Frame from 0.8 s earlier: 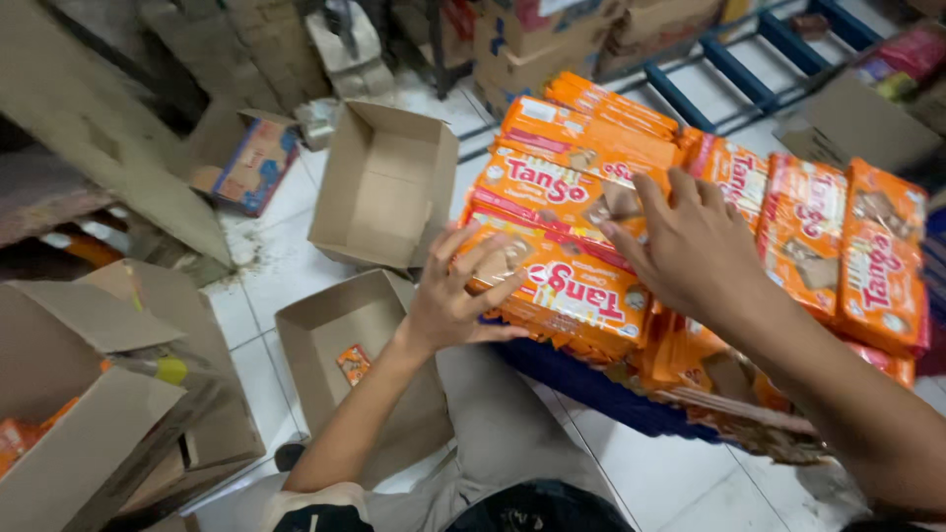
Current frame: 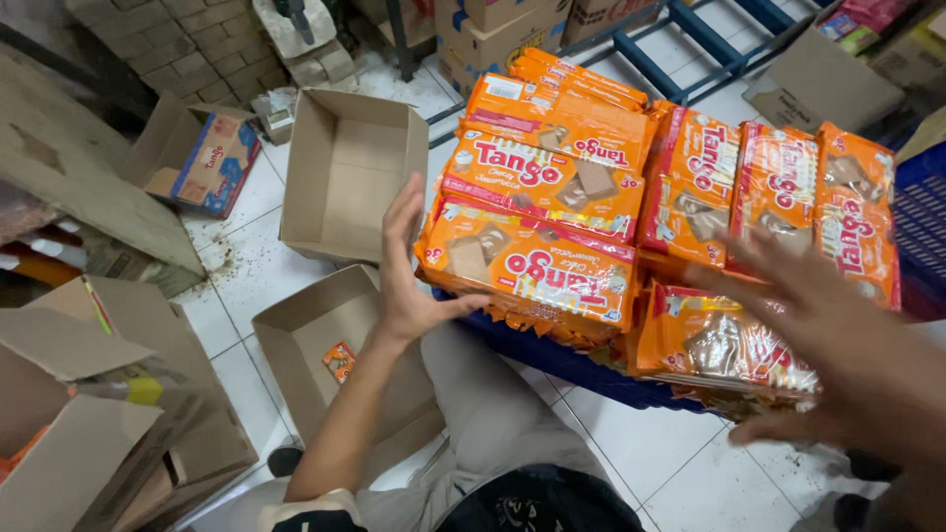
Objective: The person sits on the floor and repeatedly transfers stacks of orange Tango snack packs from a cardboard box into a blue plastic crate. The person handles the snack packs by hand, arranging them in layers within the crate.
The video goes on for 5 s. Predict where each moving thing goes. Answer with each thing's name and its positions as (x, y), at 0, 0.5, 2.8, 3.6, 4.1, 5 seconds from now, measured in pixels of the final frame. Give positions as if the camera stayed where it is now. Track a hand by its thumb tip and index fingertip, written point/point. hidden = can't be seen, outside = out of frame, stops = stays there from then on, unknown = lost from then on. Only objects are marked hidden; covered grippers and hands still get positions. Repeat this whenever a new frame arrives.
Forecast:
orange Tango snack pack: (340, 361) (340, 361) (356, 372) (461, 451) (720, 287) (699, 234)
left hand: (490, 308)/(421, 205) (479, 300)/(450, 184) (364, 368)/(356, 367) (424, 510)/(410, 469) (657, 285)/(613, 196) (622, 268)/(613, 215)
right hand: (737, 439)/(720, 272) (713, 381)/(729, 304) (477, 373)/(475, 379) (555, 507)/(560, 473) (755, 386)/(825, 302) (748, 301)/(751, 234)

